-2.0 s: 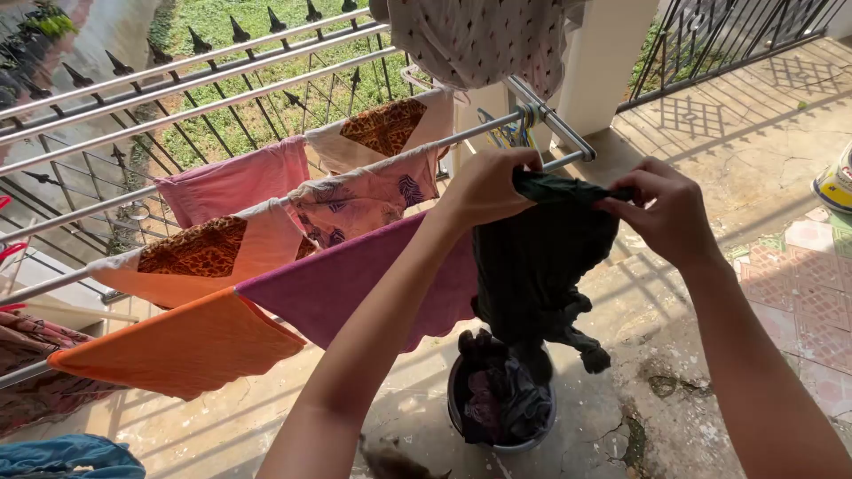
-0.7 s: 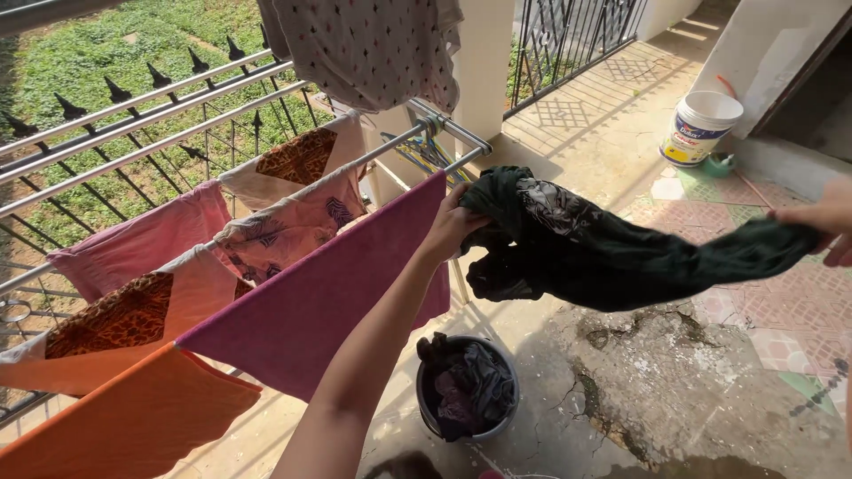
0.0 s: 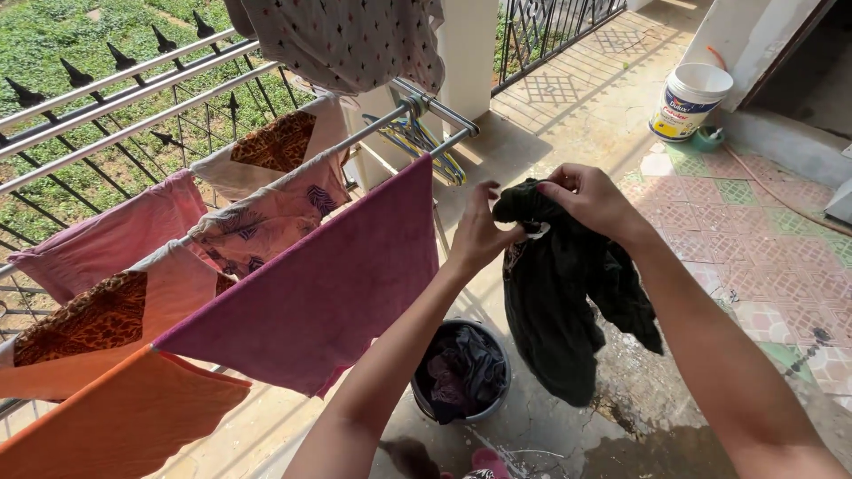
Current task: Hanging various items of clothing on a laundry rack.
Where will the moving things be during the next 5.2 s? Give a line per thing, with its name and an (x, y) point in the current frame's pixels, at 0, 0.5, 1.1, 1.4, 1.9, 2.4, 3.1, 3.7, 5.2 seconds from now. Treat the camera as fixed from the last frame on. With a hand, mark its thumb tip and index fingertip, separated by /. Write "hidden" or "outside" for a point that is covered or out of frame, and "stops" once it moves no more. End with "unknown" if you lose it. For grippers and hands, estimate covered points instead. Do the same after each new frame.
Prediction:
dark green printed shirt: (562, 282) (605, 271) (573, 272) (576, 250) (534, 260) (534, 268) (545, 280) (596, 252) (645, 240)
left hand: (517, 226)/(496, 183) (594, 216)/(591, 206) (532, 215)/(543, 190) (545, 219)/(558, 215) (486, 182)/(488, 167) (558, 222)/(574, 213) (608, 194)/(598, 181) (561, 249)/(547, 233) (514, 251)/(519, 246)
right hand: (543, 189)/(543, 192) (613, 201)/(608, 170) (590, 236)/(596, 246) (602, 201)/(605, 178) (647, 242)/(646, 226) (558, 224)/(555, 214) (567, 244)/(564, 228) (607, 233)/(602, 225) (738, 85)/(742, 91)

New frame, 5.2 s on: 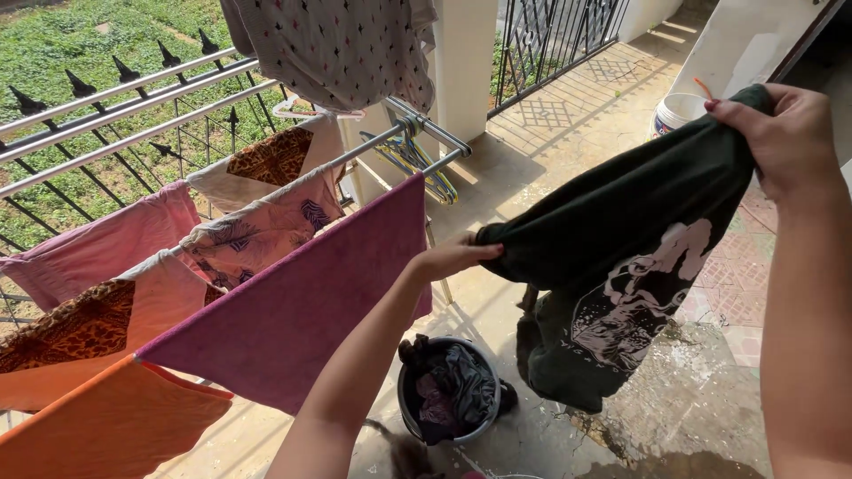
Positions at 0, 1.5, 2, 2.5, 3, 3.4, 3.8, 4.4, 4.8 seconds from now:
dark green printed shirt: (626, 253) (526, 290) (492, 255) (546, 264) (703, 206) (544, 338) (451, 351) (469, 332) (453, 365)
left hand: (501, 262)/(507, 257) (517, 183)/(537, 182) (521, 137)/(481, 136) (502, 338)/(496, 333) (546, 327)/(537, 298) (557, 256)/(544, 270) (520, 242)/(523, 247) (430, 248)/(435, 254) (495, 301)/(467, 310)
right hand: (710, 108)/(715, 114) (582, 224)/(572, 210) (588, 203)/(579, 183) (570, 89)/(575, 109) outside (677, 228)/(666, 225) (492, 312)/(485, 305) (474, 312)/(464, 296) (622, 226)/(613, 227)

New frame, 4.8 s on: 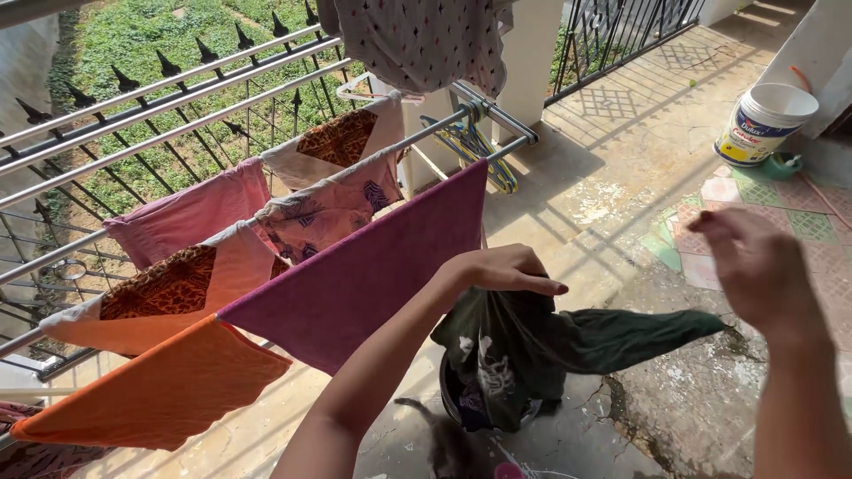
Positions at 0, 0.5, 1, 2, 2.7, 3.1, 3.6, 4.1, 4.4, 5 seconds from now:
dark green printed shirt: (513, 349) (472, 322) (512, 298) (470, 268) (469, 273) (463, 262) (470, 256) stops
dark blue-grey plastic hanger: hidden hidden hidden (485, 164) (490, 171) (488, 175) hidden hidden hidden (496, 180)
left hand: (563, 289)/(530, 296) (472, 253)/(439, 245) (440, 264)/(447, 253) (441, 231)/(443, 220) (444, 232)/(445, 225) (445, 229)/(446, 218) (442, 232)/(444, 223) (444, 232)/(446, 220) stops
right hand: (709, 222)/(697, 223) (548, 262)/(568, 268) (522, 199)/(520, 212) (533, 171)/(528, 167) (507, 163)/(503, 162) (529, 176)/(526, 173) (486, 193)/(482, 196) (473, 194)/(479, 195) (486, 197)/(474, 198) (480, 200)/(464, 194)

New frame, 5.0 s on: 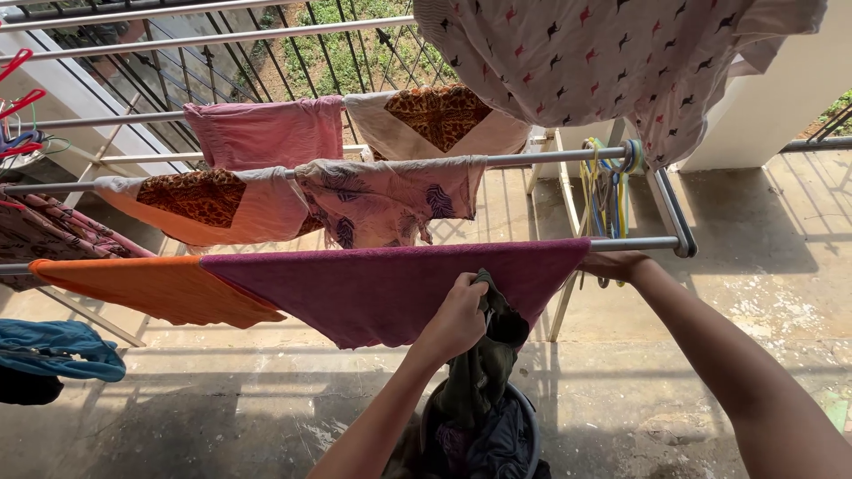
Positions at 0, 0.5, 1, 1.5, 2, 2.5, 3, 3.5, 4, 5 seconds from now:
dark green printed shirt: (483, 359) (487, 355) (494, 368) (516, 388) (499, 385) (450, 396) (399, 459) (351, 455) (310, 419) (389, 472)
dark blue-grey plastic hanger: (606, 259) (580, 274) (642, 366) (722, 383) (665, 393) (609, 365) (555, 377) (459, 428) (429, 359) (344, 385)
left hand: (474, 310)/(488, 293) (474, 311)/(490, 293) (504, 319)/(518, 294) (526, 323)/(543, 306) (512, 326)/(525, 310) (453, 360)/(466, 344) (438, 429)/(437, 389) (353, 383)/(379, 358) (378, 352)/(374, 334) (297, 380)/(294, 345)
right hand: (571, 270)/(553, 254) (599, 267)/(593, 259) (641, 318)/(645, 319) (634, 305)/(614, 294) (640, 338)/(603, 301) (709, 363)/(785, 349) (637, 393)/(706, 400) (555, 458)/(601, 475) (444, 439)/(475, 478) (601, 352)/(568, 339)

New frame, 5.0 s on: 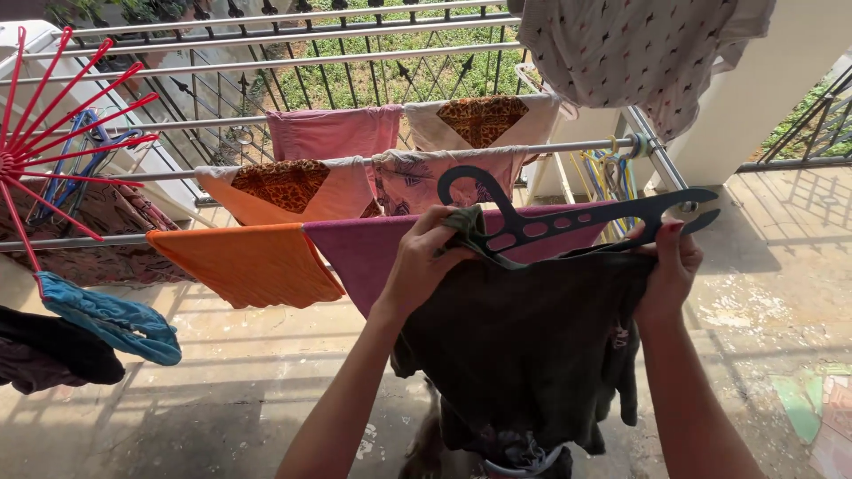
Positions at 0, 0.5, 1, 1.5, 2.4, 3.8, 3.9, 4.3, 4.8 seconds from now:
dark green printed shirt: (519, 339) (532, 313) (541, 330) (556, 322) (645, 370) (584, 287) stops
dark blue-grey plastic hanger: (532, 226) (500, 248) (541, 229) (617, 232) (699, 286) (630, 193) (630, 193) (630, 193) hidden
magenta garment: (366, 253) (366, 253) (366, 253) (366, 253) (366, 253) (490, 247) (490, 252) (476, 249) (422, 295)
left hand: (472, 250)/(472, 225) (488, 251)/(472, 245) (539, 247)/(518, 222) (563, 258)/(570, 224) (588, 260)/(597, 254) (447, 236)/(436, 223) (481, 241)/(474, 227) (544, 231)/(546, 216) (458, 428)/(477, 391)
right hand: (676, 222)/(647, 225) (743, 228)/(699, 243) (596, 234)/(597, 211) (627, 251)/(617, 237) (712, 298)/(716, 310) (596, 225)/(617, 232) (594, 222)/(608, 228) (592, 209)/(560, 224) (492, 201)/(476, 196)

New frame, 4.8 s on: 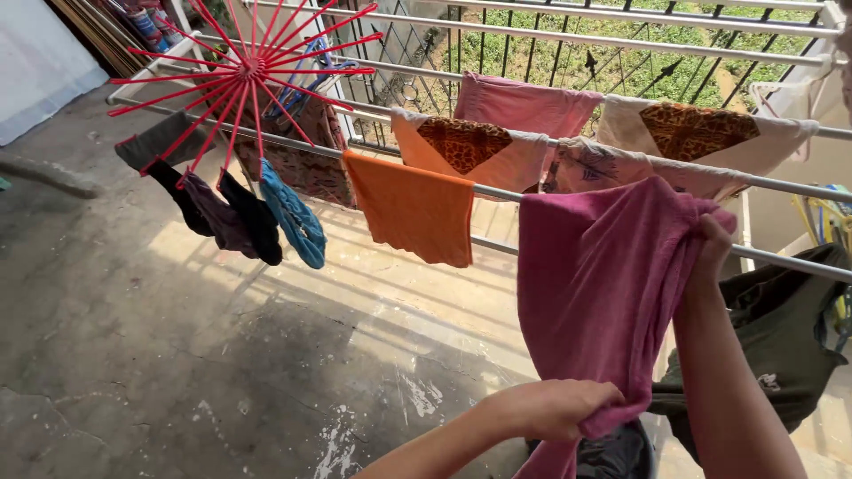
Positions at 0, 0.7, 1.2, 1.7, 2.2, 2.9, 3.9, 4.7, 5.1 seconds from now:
magenta garment: (606, 286) (490, 255) (455, 215) (548, 17) (532, 79) (473, 50) (423, 93) (412, 110) (399, 118)
left hand: (588, 431)/(618, 405) (463, 236)/(488, 228) (440, 172)/(431, 108) (527, 235)/(515, 235) (445, 75)/(459, 77) (424, 86)/(418, 74) (421, 65)/(414, 82) (371, 60)/(377, 55) (328, 43)/(329, 46)
right hand: (701, 217)/(684, 206) (570, 196)/(572, 222) (498, 160)/(468, 159) outside outside (495, 7)/(484, 2) (450, 85)/(460, 83) (457, 61)/(462, 58) (470, 65)/(479, 60)

